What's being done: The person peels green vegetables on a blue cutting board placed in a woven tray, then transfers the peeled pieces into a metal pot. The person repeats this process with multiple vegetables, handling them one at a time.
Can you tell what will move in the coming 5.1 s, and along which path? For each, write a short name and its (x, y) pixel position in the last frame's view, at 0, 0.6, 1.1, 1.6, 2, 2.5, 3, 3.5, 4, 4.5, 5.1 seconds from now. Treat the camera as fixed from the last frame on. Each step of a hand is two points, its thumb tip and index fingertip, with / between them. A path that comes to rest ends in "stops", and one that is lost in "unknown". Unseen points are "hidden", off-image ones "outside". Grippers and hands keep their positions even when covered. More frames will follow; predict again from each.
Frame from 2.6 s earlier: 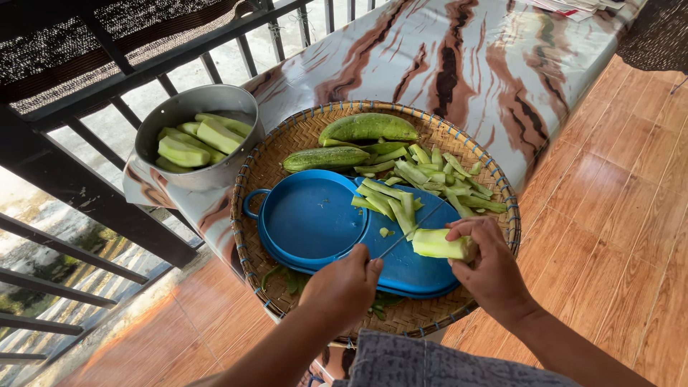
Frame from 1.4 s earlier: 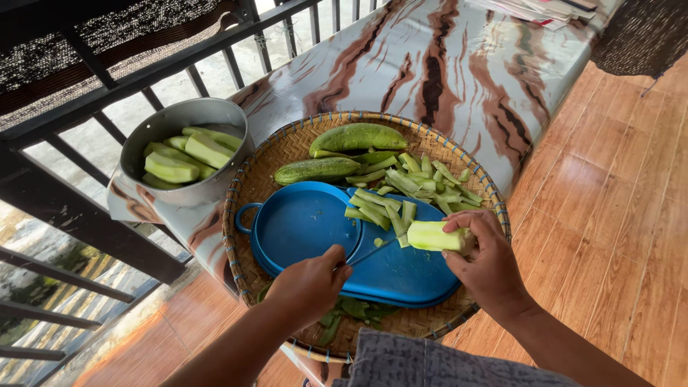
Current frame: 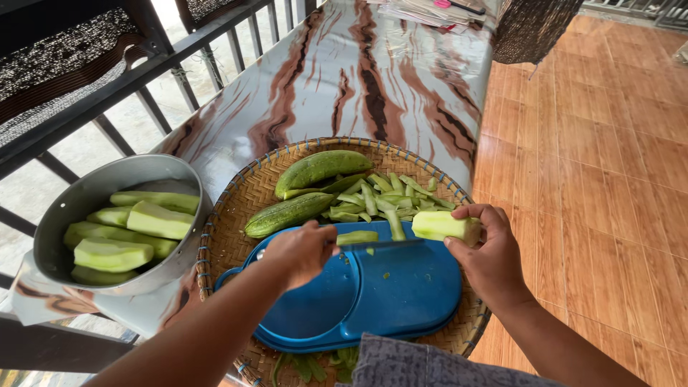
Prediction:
kitchen knife: (349, 246) (352, 252) (342, 239) (337, 258) (332, 268) stops
peeled gourd piece: (445, 227) (452, 231) (423, 227) (361, 234) (286, 224) (163, 221) (159, 229) stops
left hand: (340, 246)/(329, 249) (329, 253)/(323, 259) (325, 258)/(319, 249) (321, 249)/(310, 242) (263, 220)/(264, 219) (137, 215)/(147, 220) (114, 224)/(97, 221) (235, 200)/(223, 193) (292, 183)/(276, 173) (303, 181)/(283, 166) (294, 214)/(268, 193)
right hand: (446, 240)/(456, 218) (452, 243)/(463, 221) (427, 238)/(435, 215) (376, 231)/(378, 215) (297, 217)/(301, 205) (190, 232)/(183, 214) (177, 243)/(177, 219) (266, 210)/(261, 193) (345, 177)/(339, 150) (340, 169)/(333, 143) (322, 183)/(313, 164)

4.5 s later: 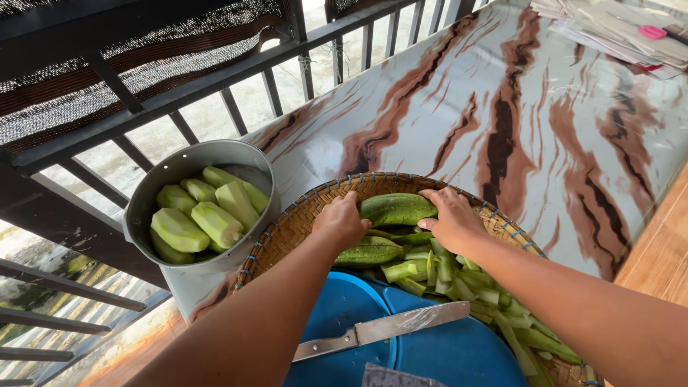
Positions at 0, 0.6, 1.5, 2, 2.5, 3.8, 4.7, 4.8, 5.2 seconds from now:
kitchen knife: (371, 332) (371, 332) (371, 332) (370, 322) (401, 334) (420, 330) (413, 341) (405, 355) (359, 306)
striped green gourd: (368, 252) (368, 252) (382, 257) (458, 316) (463, 356) (439, 345) (452, 326) (458, 319) (482, 337)
left hand: (371, 225)/(358, 199) (349, 254)/(335, 218) (357, 291)/(355, 239) (344, 360)/(344, 329) (384, 374)/(378, 372) outside/(401, 385) outside/(392, 376) outside (349, 367)/(340, 349)
right hand: (419, 225)/(423, 191) (389, 237)/(388, 212) (374, 300)/(388, 254) (445, 383)/(486, 334) outside/(492, 375) outside/(445, 345) (442, 379)/(465, 330) (446, 366)/(472, 320) (473, 357)/(501, 303)

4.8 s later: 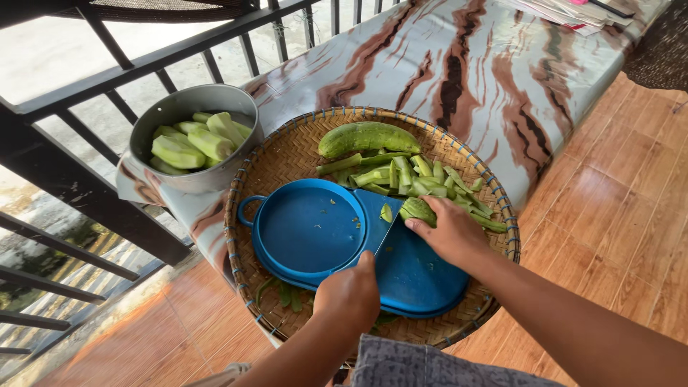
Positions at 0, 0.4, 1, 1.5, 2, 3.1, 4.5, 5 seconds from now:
kitchen knife: (380, 241) (339, 204) (376, 222) (380, 227) (371, 242) (381, 236) (362, 206) (411, 205)
striped green gourd: (420, 213) (438, 219) (424, 245) (402, 230) (401, 230) (399, 228) (435, 226) (436, 217)
left hand: (361, 291)/(360, 269) (333, 225)/(325, 219) (369, 251)/(360, 254) (377, 253)/(368, 253) (349, 294)/(346, 269) (361, 288)/(360, 266) (354, 222)/(345, 225) (404, 224)/(392, 233)
right hand: (406, 223)/(425, 193) (422, 199)/(443, 171) (435, 263)/(437, 225) (391, 248)/(405, 214) (391, 248)/(402, 216) (391, 244)/(406, 215) (441, 253)/(459, 213) (426, 231)/(451, 184)

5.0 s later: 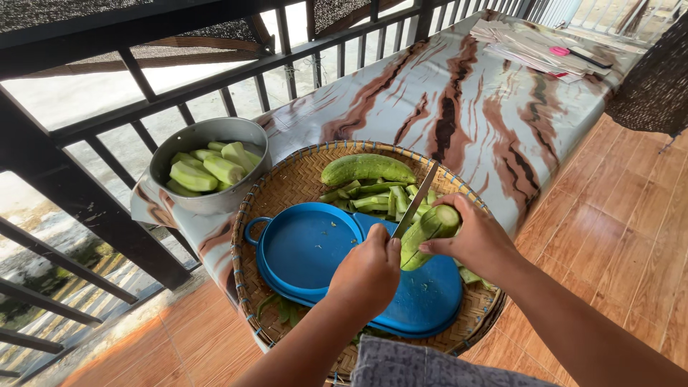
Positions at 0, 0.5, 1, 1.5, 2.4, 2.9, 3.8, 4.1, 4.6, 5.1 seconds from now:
kitchen knife: (404, 223) (396, 220) (389, 234) (405, 258) (405, 243) (410, 243) (387, 274) (388, 265) (380, 268) (394, 250)
striped green gourd: (428, 235) (411, 233) (411, 247) (404, 259) (400, 244) (403, 242) (405, 244) (405, 269) (437, 265) (418, 262)
left hand: (397, 240)/(387, 249) (393, 230)/(383, 241) (381, 253)/(371, 263) (395, 285)/(384, 283) (390, 282)/(390, 257) (401, 274)/(399, 241) (363, 321)/(366, 293) (371, 294)/(372, 274) (372, 295)/(363, 298) (390, 276)/(382, 285)
right hand: (418, 248)/(441, 206) (404, 238)/(411, 206) (433, 251)/(432, 233) (408, 288)/(425, 251) (409, 275)/(427, 241) (414, 274)/(430, 239) (411, 271)/(429, 237) (404, 295)/(419, 261) (428, 282)/(435, 246) (410, 281)/(420, 239)

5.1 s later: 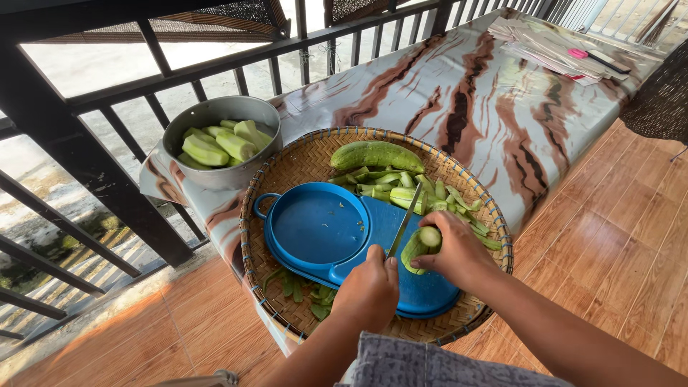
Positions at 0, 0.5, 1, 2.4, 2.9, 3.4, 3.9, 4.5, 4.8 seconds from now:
kitchen knife: (399, 234) (416, 238) (415, 240) (398, 256) (369, 270) (419, 251) (422, 245) (403, 251) (393, 263)
left hand: (393, 259)/(384, 268) (407, 258)/(392, 265) (395, 279)/(392, 270) (379, 282)/(383, 272) (353, 294)/(347, 295) (409, 273)/(394, 277) (405, 277)/(396, 272) (394, 265)/(388, 266) (380, 284)/(372, 285)
right hand: (412, 266)/(424, 226) (410, 255)/(434, 233) (411, 258)/(433, 240) (414, 260)/(427, 237) (433, 257)/(425, 227) (421, 260)/(439, 237) (416, 262)/(439, 243) (413, 262)/(432, 241) (414, 260)/(432, 240)

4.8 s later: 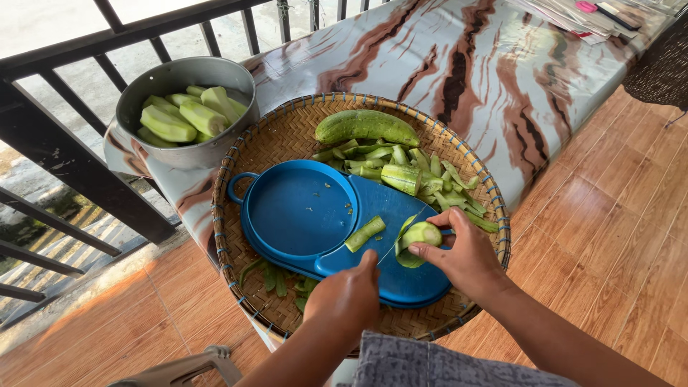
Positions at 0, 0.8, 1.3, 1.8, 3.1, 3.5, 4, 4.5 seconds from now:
kitchen knife: (389, 250) (414, 243) (429, 234) (424, 229) (401, 247) (377, 263) (390, 237) (427, 238)
striped green gourd: (419, 243) (424, 241) (428, 240) (426, 240) (424, 242) (435, 231) (429, 236) (427, 241)
left hand: (376, 275)/(367, 274) (402, 257)/(387, 265) (409, 261)/(395, 262) (402, 257)/(393, 252) (381, 268)/(381, 263) (353, 285)/(344, 290) (377, 251)/(366, 250) (410, 260)/(393, 260)
right hand: (413, 247)/(432, 224) (422, 245)/(441, 219) (422, 244)/(444, 222) (424, 244)/(442, 224) (425, 245)/(443, 225) (437, 232)/(448, 210) (440, 240)/(442, 208) (424, 240)/(445, 223)

